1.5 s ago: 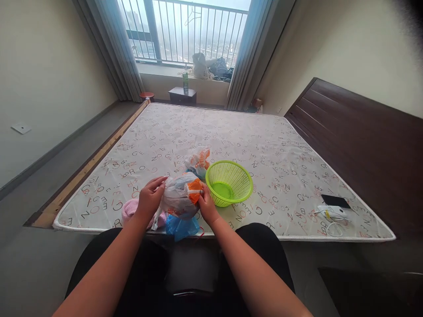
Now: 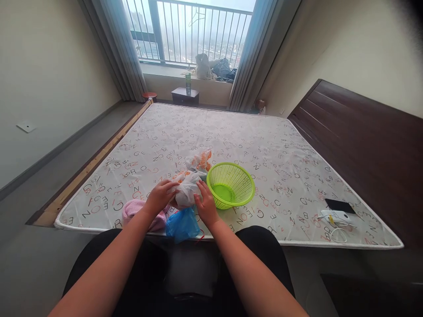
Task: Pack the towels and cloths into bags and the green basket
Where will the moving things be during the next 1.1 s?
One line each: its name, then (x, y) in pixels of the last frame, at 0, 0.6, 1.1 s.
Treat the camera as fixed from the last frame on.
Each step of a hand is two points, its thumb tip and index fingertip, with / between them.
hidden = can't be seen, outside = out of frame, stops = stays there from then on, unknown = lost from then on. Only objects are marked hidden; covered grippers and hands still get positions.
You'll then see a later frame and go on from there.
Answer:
white plastic bag with orange print: (187, 191) (187, 200) (176, 194)
left hand: (177, 189)/(180, 185) (176, 187)/(175, 187) (154, 175)/(154, 180)
right hand: (195, 194)/(196, 182) (200, 194)/(197, 192) (197, 198)/(197, 189)

